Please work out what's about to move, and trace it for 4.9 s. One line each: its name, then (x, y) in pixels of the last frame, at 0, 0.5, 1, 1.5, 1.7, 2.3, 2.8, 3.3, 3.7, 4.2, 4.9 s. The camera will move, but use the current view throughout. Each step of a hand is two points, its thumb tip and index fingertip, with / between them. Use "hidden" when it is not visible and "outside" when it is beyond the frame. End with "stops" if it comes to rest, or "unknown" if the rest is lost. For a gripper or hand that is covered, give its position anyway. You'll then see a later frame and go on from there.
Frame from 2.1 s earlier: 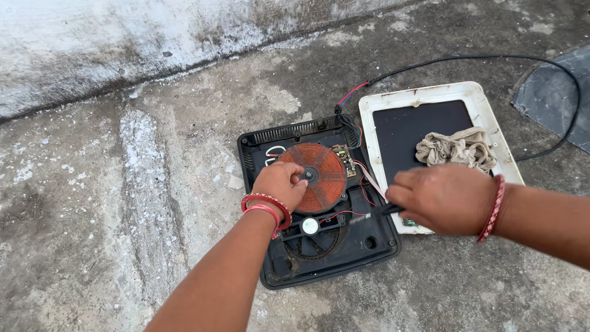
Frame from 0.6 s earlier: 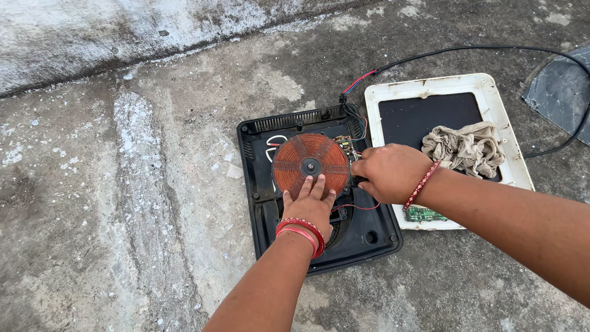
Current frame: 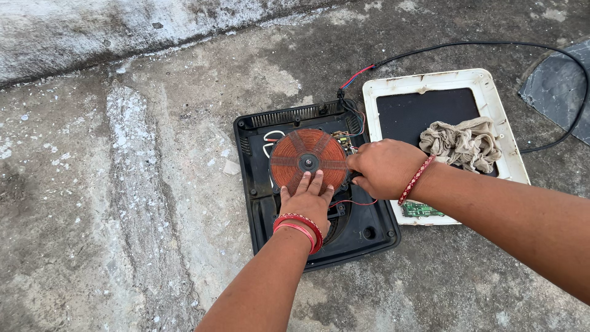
left hand: (323, 220)/(330, 187) (321, 221)/(329, 186) (317, 218)/(330, 185) (317, 217)/(330, 184) (321, 221)/(329, 187) (322, 220)/(330, 187) (321, 221)/(329, 188) (314, 216)/(329, 187) (313, 214)/(329, 186) (317, 210)/(328, 188) (317, 208)/(329, 186)
right hand: (358, 183)/(354, 170) (354, 184)/(355, 165) (346, 176)/(365, 163) (345, 170)/(362, 159) (357, 177)/(363, 147) (361, 183)/(356, 157) (361, 188)/(361, 158) (350, 175)/(370, 170) (362, 181)/(349, 165) (359, 183)/(364, 178) (364, 181)/(370, 173)

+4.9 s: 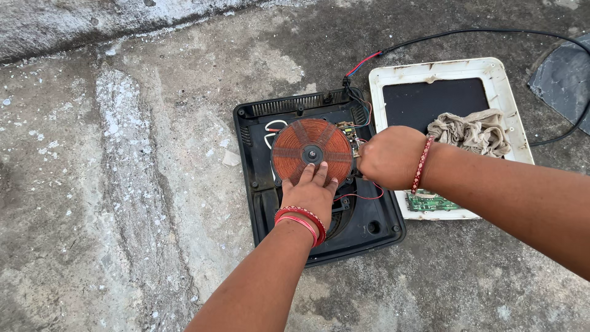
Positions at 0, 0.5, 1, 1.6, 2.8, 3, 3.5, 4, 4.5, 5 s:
right hand: (372, 175)/(379, 167) (372, 181)/(371, 177) (361, 174)/(360, 165) (369, 173)/(363, 166) (375, 170)/(351, 159) (371, 168)/(362, 166) (373, 170)/(368, 165) (371, 173)/(364, 168) (375, 174)/(368, 162) (366, 180)/(370, 175)

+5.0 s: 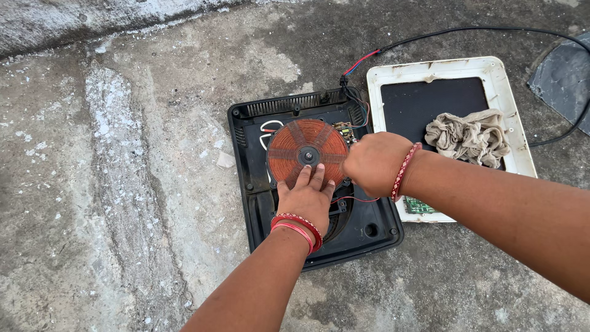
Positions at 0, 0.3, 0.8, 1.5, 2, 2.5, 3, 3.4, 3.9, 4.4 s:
black-handled screwdriver: hidden hidden hidden (334, 177) (307, 174) (298, 173) (296, 175) (293, 175) stops
left hand: (319, 204)/(329, 181) (318, 203)/(330, 180) (319, 210)/(332, 183) (239, 168)/(251, 128) (285, 192)/(289, 163) (287, 185)/(291, 161) (280, 187)/(290, 163) stops
right hand: (362, 184)/(366, 178) (360, 180)/(365, 172) (354, 178)/(359, 169) (339, 191)/(342, 174) (316, 187)/(315, 168) (307, 182)/(304, 166) (302, 184)/(305, 170) (301, 183)/(302, 168) (292, 180)/(305, 168) (287, 159)/(311, 157)

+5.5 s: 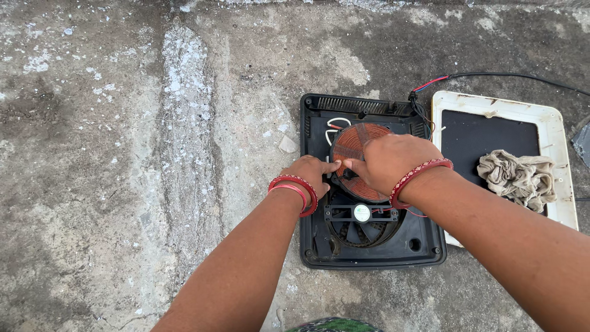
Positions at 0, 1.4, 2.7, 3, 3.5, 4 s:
right hand: (352, 166)/(384, 167) (348, 175)/(373, 166) (345, 165)/(369, 162) (350, 169)/(372, 164) (354, 180)/(357, 164) (343, 178)/(360, 167)

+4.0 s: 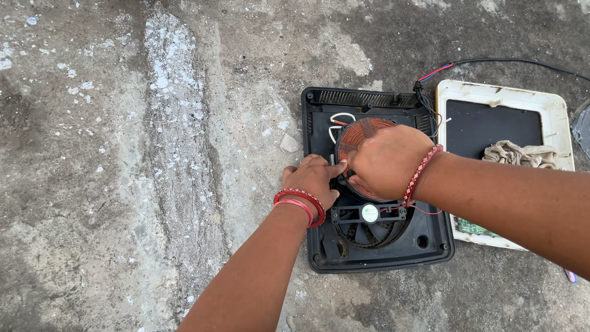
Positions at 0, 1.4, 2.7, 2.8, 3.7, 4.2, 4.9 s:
right hand: (355, 185)/(372, 172) (358, 186)/(358, 178) (361, 171)/(384, 167) (359, 189)/(372, 169) (359, 179)/(372, 173) (357, 173)/(375, 170) (380, 188)/(370, 176)

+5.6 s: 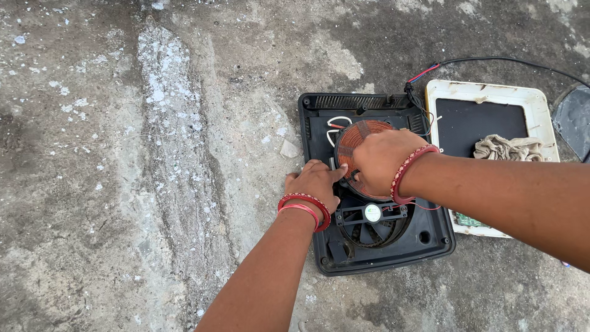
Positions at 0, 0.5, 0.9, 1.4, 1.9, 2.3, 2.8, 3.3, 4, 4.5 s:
black-handled screwdriver: (355, 176) (366, 179) (360, 182) hidden hidden hidden hidden hidden hidden (413, 177)
right hand: (361, 182)/(377, 172) (364, 174)/(381, 178) (372, 189)/(370, 175) (365, 174)/(370, 170) (362, 173)/(378, 168) (380, 187)/(369, 179) (364, 180)/(374, 171) (374, 184)/(371, 175) (360, 174)/(376, 169) (417, 184)/(424, 174)

